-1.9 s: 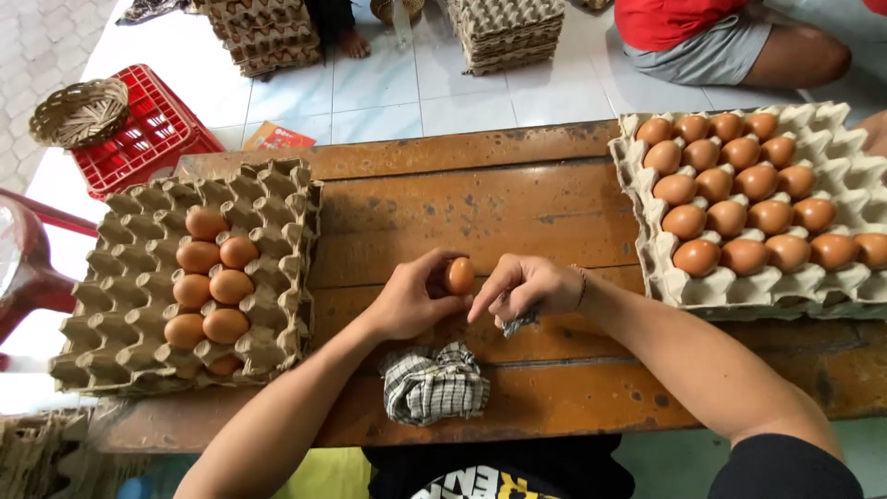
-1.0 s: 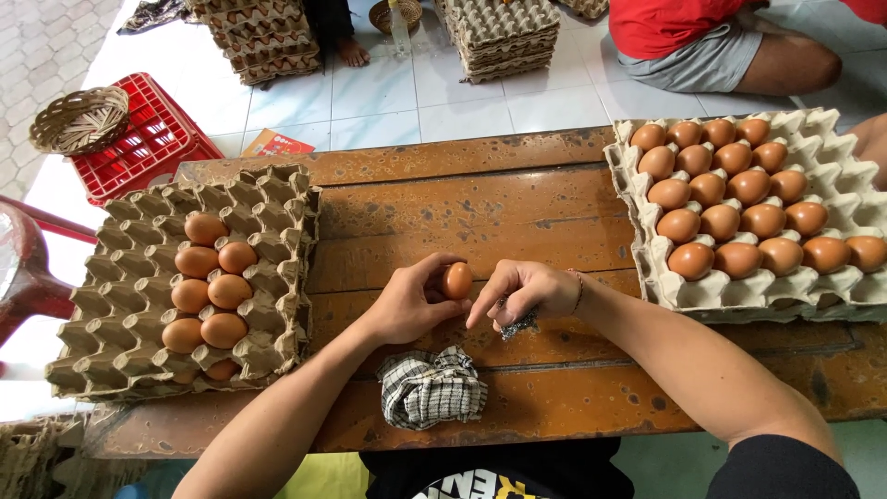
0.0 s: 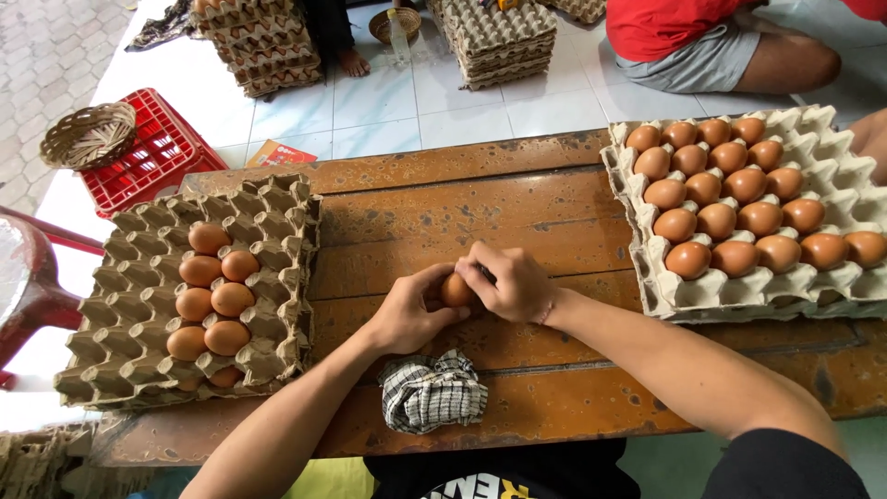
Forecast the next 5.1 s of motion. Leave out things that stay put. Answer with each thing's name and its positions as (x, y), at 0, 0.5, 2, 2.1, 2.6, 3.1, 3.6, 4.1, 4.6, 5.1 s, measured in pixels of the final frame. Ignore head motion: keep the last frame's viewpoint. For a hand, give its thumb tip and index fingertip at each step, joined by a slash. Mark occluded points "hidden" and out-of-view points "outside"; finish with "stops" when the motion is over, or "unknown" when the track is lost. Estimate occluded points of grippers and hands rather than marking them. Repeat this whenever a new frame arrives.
steel wool scourer: (486, 274) (474, 287) (475, 280) (482, 268) (483, 270) (479, 294) (483, 286) (485, 257) (478, 262) (476, 265)
left hand: (467, 311)/(465, 268) (459, 310)/(461, 267) (449, 306)/(462, 262) (457, 300)/(460, 255) (465, 309)/(465, 266) (456, 314)/(462, 280) (456, 315)/(460, 290) (469, 302)/(459, 257) (469, 296)/(457, 253) (467, 304)/(458, 257)
right hand: (460, 266)/(470, 275) (447, 283)/(457, 292) (454, 273)/(467, 278) (456, 264)/(463, 266) (460, 262)/(468, 270) (451, 291)/(459, 295) (457, 278)/(467, 287) (464, 251)/(463, 246) (458, 257)/(455, 252) (456, 260)/(455, 257)

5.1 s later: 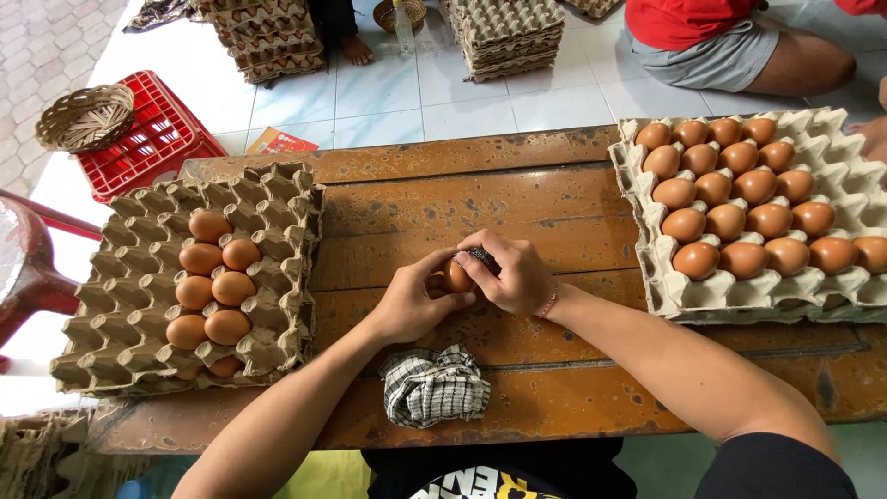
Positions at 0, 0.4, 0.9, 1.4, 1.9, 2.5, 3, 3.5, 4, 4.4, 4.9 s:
steel wool scourer: (482, 261) (482, 261) (483, 262) (482, 263) (483, 265) (480, 294) (484, 282) (485, 278) (484, 276) (484, 298) (483, 296)
right hand: (462, 254)/(461, 251) (462, 256)/(461, 252) (462, 256)/(461, 252) (463, 257)/(461, 255) (464, 261)/(467, 266) (456, 282)/(467, 286) (464, 275)/(474, 282) (463, 271)/(473, 279) (461, 270)/(467, 277) (454, 297)/(463, 302) (453, 298)/(462, 299)

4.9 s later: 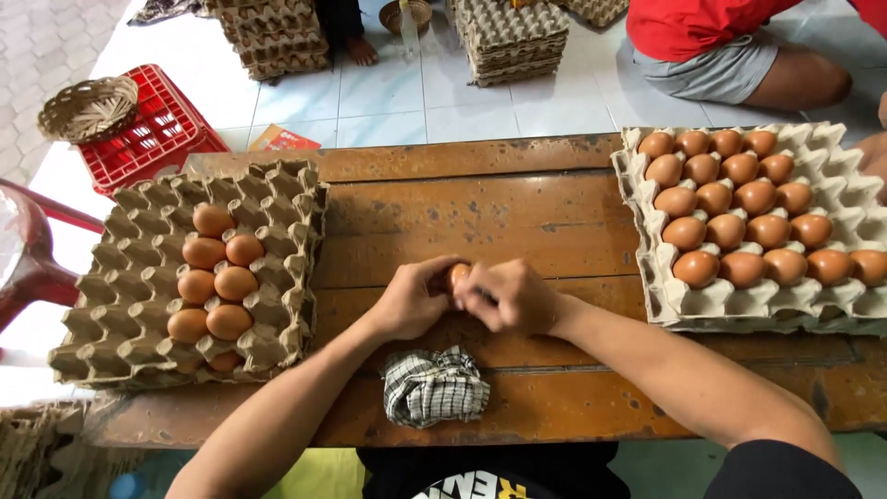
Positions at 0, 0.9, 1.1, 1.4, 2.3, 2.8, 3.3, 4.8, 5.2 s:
steel wool scourer: (484, 295) (489, 278) (489, 277) (490, 275) (484, 294) (486, 289) (483, 258) (485, 266) (490, 255)
right hand: (454, 296)/(462, 298) (467, 270)/(478, 279) (461, 281)/(472, 286) (468, 269)/(478, 275) (466, 290)/(466, 289) (473, 287)/(471, 285) (463, 259)/(465, 249) (464, 262)/(459, 262) (465, 244)/(461, 254)

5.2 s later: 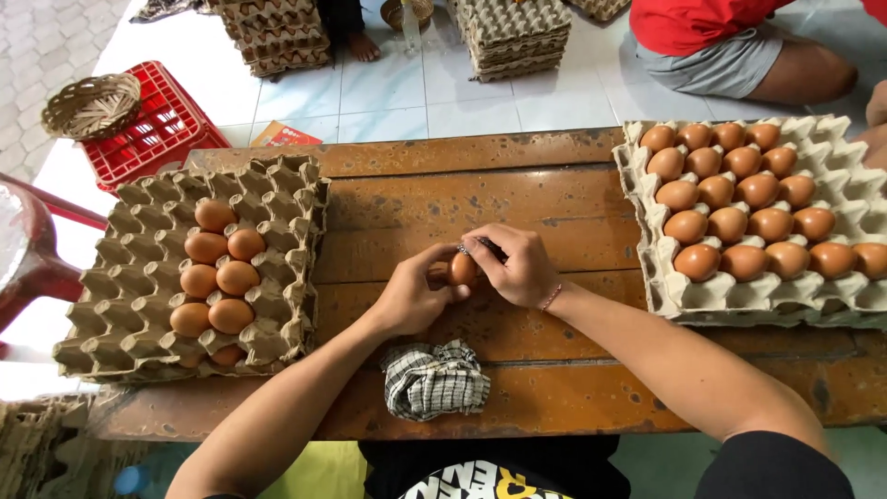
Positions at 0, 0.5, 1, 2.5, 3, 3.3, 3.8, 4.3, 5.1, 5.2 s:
steel wool scourer: (491, 249) (488, 256) (483, 270) (482, 268) (478, 282) (482, 282) (476, 280) stops
right hand: (466, 239)/(462, 248) (464, 250)/(466, 249) (458, 270)/(462, 266) (460, 265)/(468, 263) (451, 281)/(459, 274) (449, 274)/(457, 277) (456, 282)/(466, 273) (458, 288)/(462, 270) stops

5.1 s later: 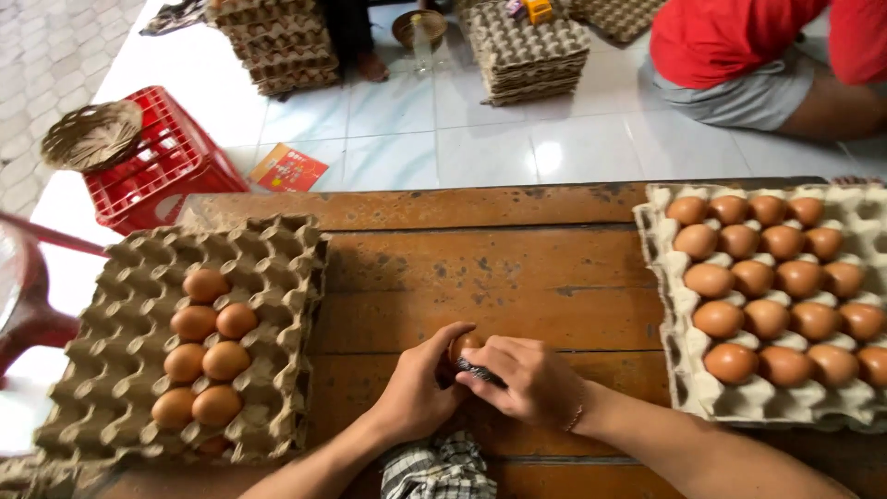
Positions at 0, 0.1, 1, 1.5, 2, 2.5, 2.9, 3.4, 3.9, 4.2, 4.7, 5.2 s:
steel wool scourer: (482, 373) (484, 372) (476, 372) (490, 383) (489, 382) (485, 379) (494, 346) (491, 354) (495, 353) (492, 375) (499, 343) (492, 359)
left hand: (467, 380)/(472, 331) (466, 380)/(472, 332) (458, 382)/(478, 350) (452, 385)/(477, 335) (451, 385)/(480, 342) (445, 385)/(479, 347) (451, 385)/(483, 339) (474, 388)/(483, 339) (475, 391)/(477, 338) (468, 381)/(474, 336) (484, 393)/(479, 337) (477, 388)/(476, 330)
right hand: (462, 381)/(467, 359) (462, 380)/(467, 358) (454, 371)/(460, 362) (461, 383)/(471, 384) (459, 381)/(478, 385) (460, 379)/(484, 381) (466, 341)/(480, 348) (463, 354)/(474, 361) (465, 351)/(481, 357) (466, 380)/(476, 377) (474, 338)/(481, 344) (463, 360)/(475, 358)

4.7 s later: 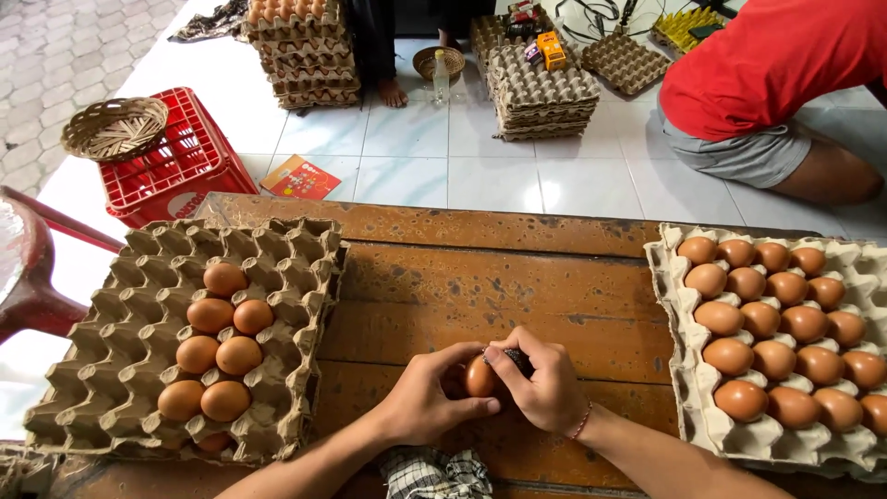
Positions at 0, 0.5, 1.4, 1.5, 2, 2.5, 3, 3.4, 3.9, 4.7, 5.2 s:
steel wool scourer: (514, 360) (507, 376) (510, 378) (504, 393) (504, 391) (510, 366) (511, 365) (516, 364) (513, 371) (514, 352) (505, 384)
left hand: (497, 410)/(493, 354) (489, 405)/(489, 347) (489, 412)/(485, 351) (473, 398)/(489, 354) (460, 400)/(491, 358) (491, 410)/(496, 354) (492, 413)/(496, 360) (492, 415)/(495, 367) (492, 415)/(495, 359) (496, 416)/(494, 346) (491, 404)/(494, 359)
right hand: (490, 353)/(495, 361) (479, 374)/(490, 374) (484, 372)/(483, 384) (475, 388)/(489, 397) (478, 386)/(495, 397) (485, 361)/(494, 363) (485, 357)/(493, 367) (488, 354)/(498, 368) (487, 361)/(491, 376) (490, 342)/(496, 354) (478, 382)/(491, 382)

